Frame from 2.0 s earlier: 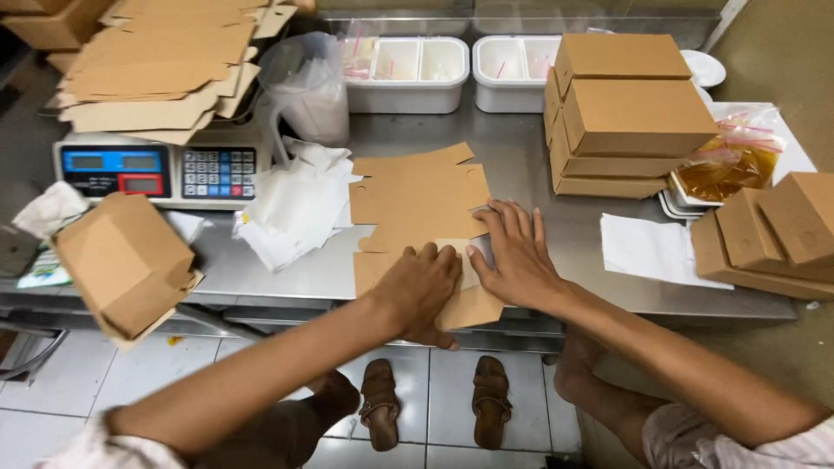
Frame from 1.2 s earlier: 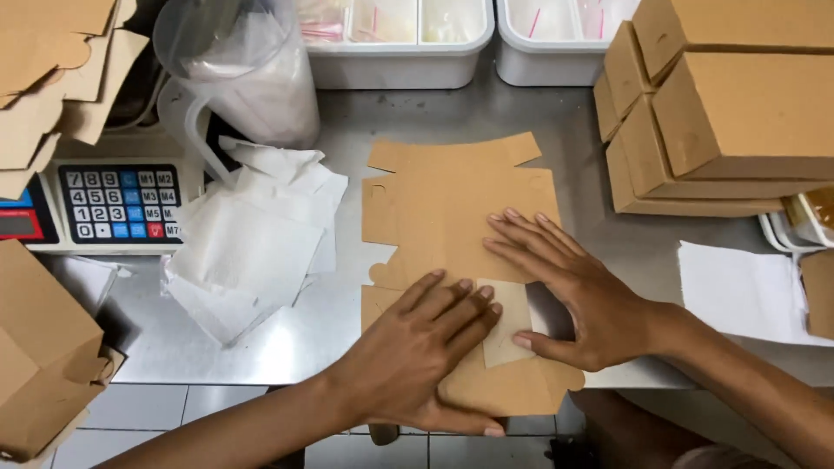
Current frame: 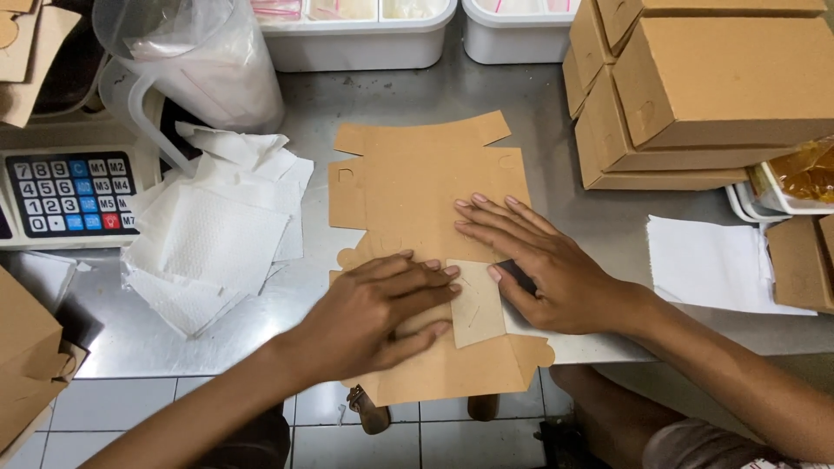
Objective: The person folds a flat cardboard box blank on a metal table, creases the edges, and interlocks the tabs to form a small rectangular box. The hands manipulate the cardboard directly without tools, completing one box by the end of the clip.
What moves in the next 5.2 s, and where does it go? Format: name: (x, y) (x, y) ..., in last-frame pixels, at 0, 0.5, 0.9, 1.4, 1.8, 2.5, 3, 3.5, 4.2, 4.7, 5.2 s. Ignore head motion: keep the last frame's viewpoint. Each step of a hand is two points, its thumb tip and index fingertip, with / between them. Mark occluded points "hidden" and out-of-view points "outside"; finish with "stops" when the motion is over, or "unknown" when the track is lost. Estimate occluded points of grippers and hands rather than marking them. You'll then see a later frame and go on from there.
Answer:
flat brown cardboard box blank: (433, 250) (430, 251) (428, 257) (425, 257) (433, 256) (451, 256) stops
left hand: (447, 327)/(459, 291) (323, 336)/(350, 265) (310, 332)/(355, 265) (378, 322)/(390, 247) (409, 317)/(418, 231) (410, 293)/(428, 235) (412, 334)/(432, 244) (410, 349)/(439, 249) (415, 303)/(423, 250) (411, 338)/(435, 254) (409, 301)/(428, 250)
right hand: (489, 270)/(453, 225) (490, 269)/(453, 229) (492, 271)/(451, 230) (488, 302)/(444, 237) (497, 295)/(438, 267) (497, 292)/(439, 298) stops

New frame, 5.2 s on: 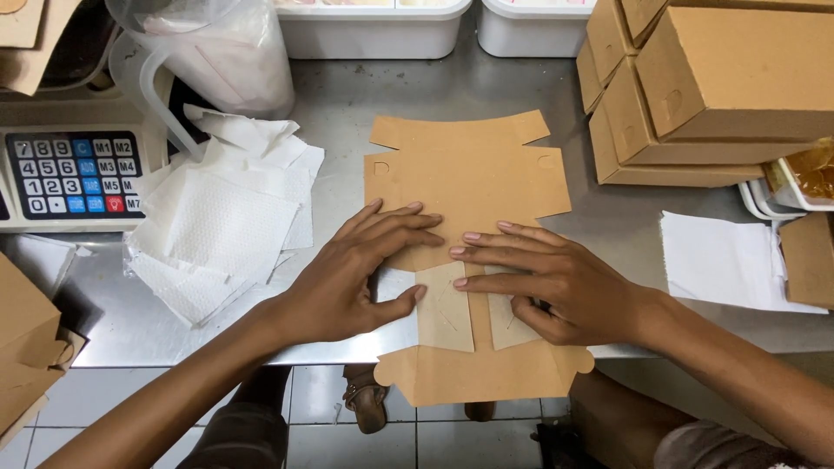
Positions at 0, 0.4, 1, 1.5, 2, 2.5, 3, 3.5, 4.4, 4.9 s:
flat brown cardboard box blank: (469, 249) (470, 249) (470, 245) (475, 250) (423, 240) (407, 212) (391, 204) (417, 218) (409, 237) (414, 238)
left hand: (424, 294)/(444, 242) (420, 278)/(441, 244) (423, 326)/(448, 260) (412, 306)/(402, 293) (321, 196)/(266, 196) (427, 126)/(454, 132) (428, 139)/(454, 130) (431, 171)/(424, 104) (486, 335)/(479, 251) (488, 350)/(493, 260)
right hand: (512, 286)/(457, 287) (509, 286)/(456, 287) (525, 291)/(463, 275) (550, 294)/(475, 282) (546, 317)/(548, 284) (476, 337)/(466, 323) (586, 265)/(548, 216) (540, 249)/(537, 205) (524, 275)/(521, 231) (514, 321)/(510, 301)

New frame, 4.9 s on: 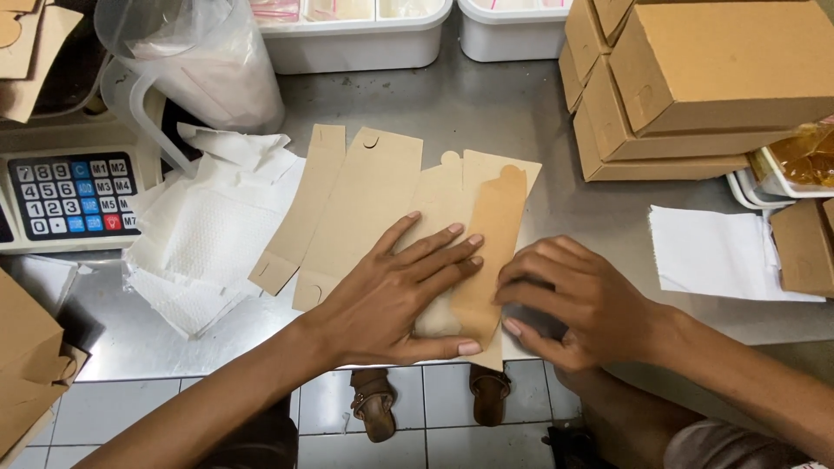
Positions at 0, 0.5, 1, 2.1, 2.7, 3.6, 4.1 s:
left hand: (476, 352)/(480, 263) (468, 372)/(476, 275) (467, 361)/(476, 273) (489, 286)/(467, 273) (475, 297)/(477, 276) (470, 292)/(481, 252) (468, 283)/(482, 237)
right hand: (504, 322)/(498, 303) (505, 278)/(505, 245) (507, 269)/(506, 238) (498, 290)/(496, 278) (487, 312)/(489, 300) (491, 297)/(494, 247) (500, 289)/(493, 234)

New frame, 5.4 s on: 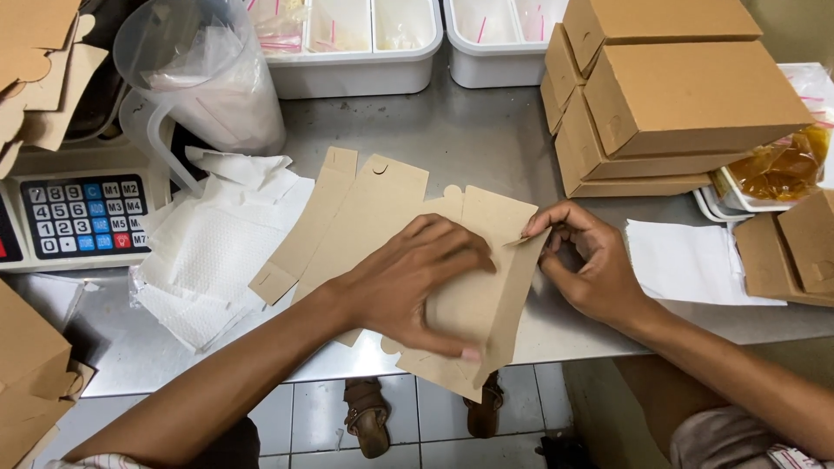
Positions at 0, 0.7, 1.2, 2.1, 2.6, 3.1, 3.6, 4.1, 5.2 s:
flat brown cardboard box blank: (404, 264) (403, 266) (404, 266) (413, 252) (422, 233) stops
left hand: (475, 366)/(495, 274) (468, 380)/(501, 258) (481, 318)/(489, 254) (502, 323)/(484, 274) (477, 296)/(467, 279) (474, 293)/(471, 272) (479, 306)/(472, 265) stops
right hand: (540, 255)/(530, 234) (519, 261)/(500, 215) (538, 265)/(514, 236) (520, 297)/(501, 270) (520, 316)/(489, 299) (510, 328)/(472, 277) (504, 307)/(470, 268) (504, 301)/(471, 268) (498, 297)/(473, 267)

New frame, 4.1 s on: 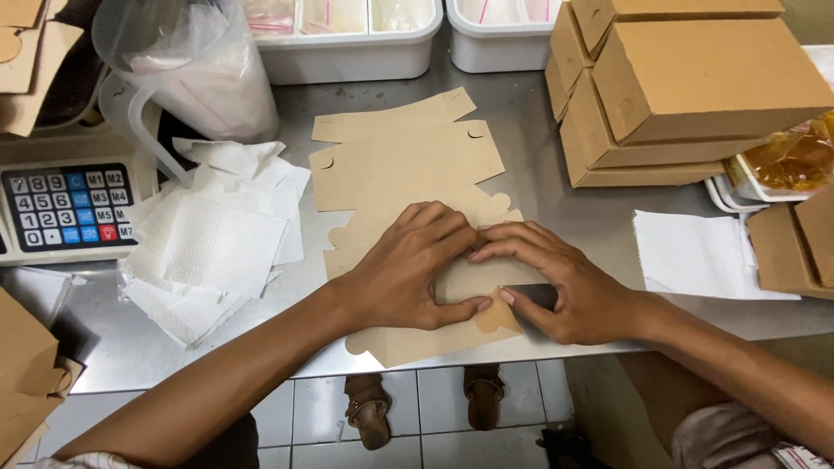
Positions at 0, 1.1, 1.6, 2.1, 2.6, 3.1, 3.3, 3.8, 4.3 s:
left hand: (481, 305)/(478, 259) (480, 304)/(477, 260) (483, 303)/(475, 259) (483, 304)/(477, 259) (489, 303)/(477, 262) (383, 402)/(443, 269) (348, 421)/(425, 274) (368, 373)/(420, 290) (369, 326)/(407, 278)
right hand: (508, 295)/(474, 260) (501, 290)/(475, 259) (504, 319)/(468, 259) (502, 293)/(471, 259) (502, 314)/(468, 267) (502, 316)/(468, 297) (498, 303)/(470, 292) stops

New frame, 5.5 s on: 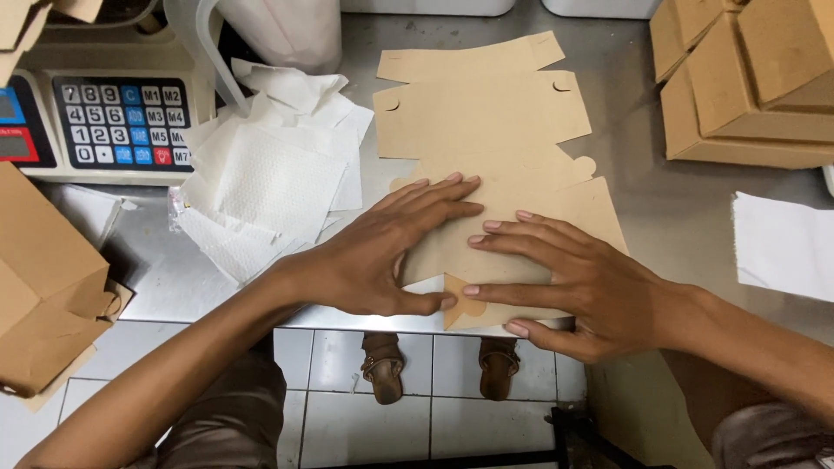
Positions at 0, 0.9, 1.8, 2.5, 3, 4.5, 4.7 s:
flat brown cardboard box blank: (489, 180) (494, 179) (495, 179) (494, 179) (494, 179) (496, 165) (487, 158)
left hand: (452, 306)/(482, 211) (452, 297)/(485, 209) (446, 329)/(489, 210) (456, 283)/(489, 210) (449, 326)/(489, 210) (442, 259)/(419, 254) (443, 246)/(422, 237)
right hand: (511, 324)/(467, 295) (511, 325)/(472, 286) (511, 327)/(472, 288) (511, 327)/(472, 288) (509, 326)/(472, 287) (591, 256)/(598, 236) (582, 234)/(603, 222)

